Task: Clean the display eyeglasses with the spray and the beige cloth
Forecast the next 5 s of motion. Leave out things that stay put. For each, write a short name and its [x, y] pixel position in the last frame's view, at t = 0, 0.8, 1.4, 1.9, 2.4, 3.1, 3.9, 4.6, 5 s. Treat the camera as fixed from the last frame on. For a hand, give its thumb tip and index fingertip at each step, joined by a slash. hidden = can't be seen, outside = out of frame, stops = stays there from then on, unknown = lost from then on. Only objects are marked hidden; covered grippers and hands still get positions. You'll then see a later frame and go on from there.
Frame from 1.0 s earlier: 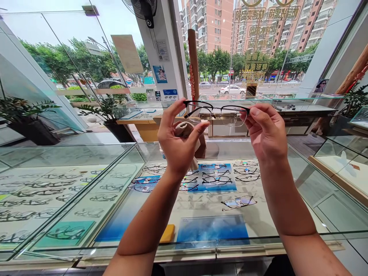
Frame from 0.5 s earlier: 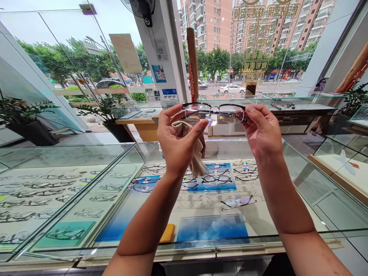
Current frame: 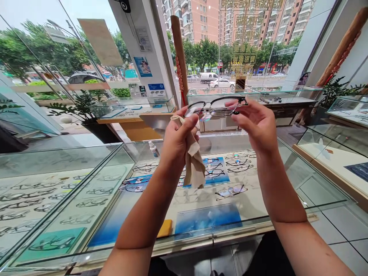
black half-rim eyeglasses: [214, 108] [282, 167] [260, 155] [258, 153] stops
thin dark-framed eyeglasses: hidden hidden hidden hidden hidden hidden [202, 149] [211, 153] [215, 152]
beige cleaning cloth: [193, 153] [231, 212] [190, 230] [188, 234] [188, 232] [187, 235] [197, 175] [198, 170] [199, 167]
left hand: [198, 112]/[191, 107] [269, 160]/[260, 175] [198, 189]/[199, 188] [194, 194]/[193, 193] [194, 194]/[193, 194] [191, 196]/[190, 196] [207, 153]/[203, 153] [202, 162]/[208, 158] [204, 160]/[206, 159]
right hand: [233, 115]/[231, 110] [275, 193]/[279, 187] [266, 158]/[264, 158] unknown

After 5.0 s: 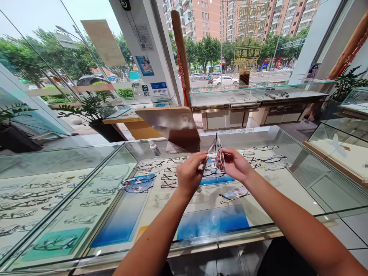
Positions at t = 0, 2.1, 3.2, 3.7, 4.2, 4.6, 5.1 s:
thin dark-framed eyeglasses: [218, 150] [237, 137] [231, 140] [216, 150] [212, 155] [219, 151] [239, 133]
beige cleaning cloth: [201, 166] hidden [197, 172] [193, 180] [196, 180] [199, 184] [197, 161]
small clear spray bottle: [154, 149] hidden [194, 151] [185, 154] [196, 159] [205, 162] [205, 136]
right hand: [221, 150]/[222, 152] [241, 135]/[240, 137] [229, 142]/[228, 145] [217, 154]/[217, 157] [212, 162]/[213, 164] [219, 152]/[220, 155] [239, 133]/[238, 135]

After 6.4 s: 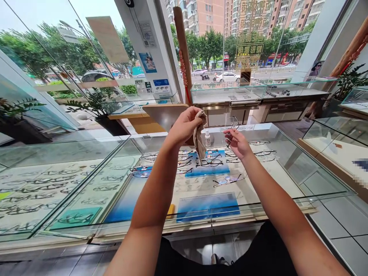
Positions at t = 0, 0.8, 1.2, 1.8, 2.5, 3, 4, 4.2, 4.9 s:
thin dark-framed eyeglasses: [231, 131] [212, 106] [211, 103] [213, 102] [212, 104] [210, 106] [208, 112] [202, 118] [201, 119]
beige cleaning cloth: [199, 136] [199, 133] [203, 133] [207, 132] [205, 131] [202, 133] [195, 127] [194, 130] [192, 132]
left hand: [204, 120]/[200, 116] [201, 108]/[196, 111] [206, 110]/[200, 115] [216, 114]/[214, 122] [207, 108]/[210, 118] [207, 106]/[210, 118] [185, 98]/[196, 112] [185, 97]/[195, 112] [188, 99]/[193, 115]
right hand: [230, 130]/[229, 132] [209, 104]/[212, 107] [210, 102]/[212, 104] [211, 100]/[214, 103] [210, 103]/[213, 109] [208, 105]/[212, 109] [207, 115]/[211, 119] [202, 122]/[206, 124] [199, 124]/[200, 125]

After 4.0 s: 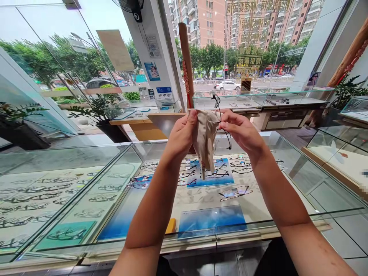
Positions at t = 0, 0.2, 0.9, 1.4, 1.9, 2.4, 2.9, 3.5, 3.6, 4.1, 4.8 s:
thin dark-framed eyeglasses: [219, 123] [213, 129] [212, 130] [212, 132] [221, 123] [223, 123] [223, 128] [206, 103] [205, 103] [206, 103] [214, 103]
beige cleaning cloth: [205, 138] [204, 141] [202, 143] [204, 140] [180, 127] [190, 126] [196, 130] [176, 123] stops
left hand: [197, 108]/[206, 122] [197, 108]/[205, 122] [201, 110]/[203, 125] [204, 110]/[203, 124] [162, 99]/[174, 108] [213, 129]/[201, 113] [219, 135]/[208, 110] [201, 115]/[174, 99] [199, 114]/[173, 99] [199, 113]/[178, 99] [199, 113]/[188, 100]
right hand: [219, 126]/[222, 130] [214, 133]/[216, 134] [210, 134]/[210, 136] [210, 134]/[208, 137] [222, 122]/[222, 126] [226, 121]/[228, 128] [224, 127]/[226, 135] [235, 114]/[241, 94] [226, 118]/[236, 96] [227, 116]/[234, 96] [233, 111]/[235, 96]

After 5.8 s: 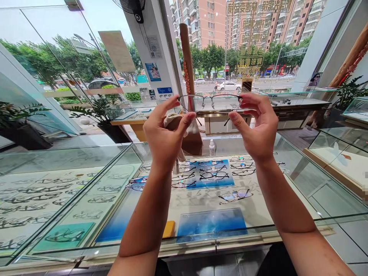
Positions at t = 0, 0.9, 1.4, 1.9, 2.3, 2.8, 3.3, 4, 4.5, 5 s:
beige cleaning cloth: [178, 133] [180, 130] [175, 124] [177, 124] [178, 125] [179, 125] [182, 130] [179, 125] [183, 128] [185, 129]
left hand: [195, 115]/[182, 97] [196, 114]/[185, 101] [197, 116]/[176, 101] [200, 116]/[180, 103] [201, 118]/[178, 102] [199, 116]/[182, 102] [201, 116]/[187, 104] [198, 114]/[173, 98] [204, 120]/[174, 102] [199, 121]/[177, 101]
right hand: [229, 114]/[237, 93] [224, 118]/[233, 101] [228, 115]/[230, 98] [229, 113]/[231, 98] [226, 116]/[227, 100] [229, 113]/[232, 98] [228, 114]/[234, 97] [225, 116]/[231, 94] [243, 105]/[233, 95] [242, 105]/[233, 100]

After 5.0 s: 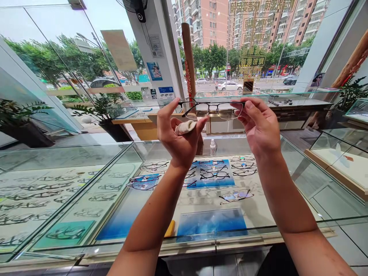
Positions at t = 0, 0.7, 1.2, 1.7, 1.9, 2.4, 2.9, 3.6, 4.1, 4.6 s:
thin dark-framed eyeglasses: [212, 109] [213, 109] [212, 109] [219, 108] [218, 108] [228, 107] [259, 121] [267, 156] stops
beige cleaning cloth: [186, 128] [189, 133] [193, 137] [201, 148] [204, 161] [203, 162] [186, 177] [189, 179] [186, 180] [185, 181]
left hand: [201, 120]/[179, 100] [206, 118]/[179, 101] [206, 115]/[181, 101] [203, 108]/[198, 108] [212, 108]/[218, 123] [224, 119]/[224, 135] [229, 154]/[214, 156] [228, 160]/[214, 160] [225, 162]/[212, 159] [225, 161]/[209, 161]
right hand: [244, 104]/[235, 99] [243, 104]/[237, 104] [243, 103]/[240, 105] [242, 108]/[235, 106] [224, 122]/[223, 115] [232, 121]/[229, 121] [261, 129]/[262, 129] [269, 158]/[268, 160] [271, 158]/[268, 160] [273, 156]/[269, 158]

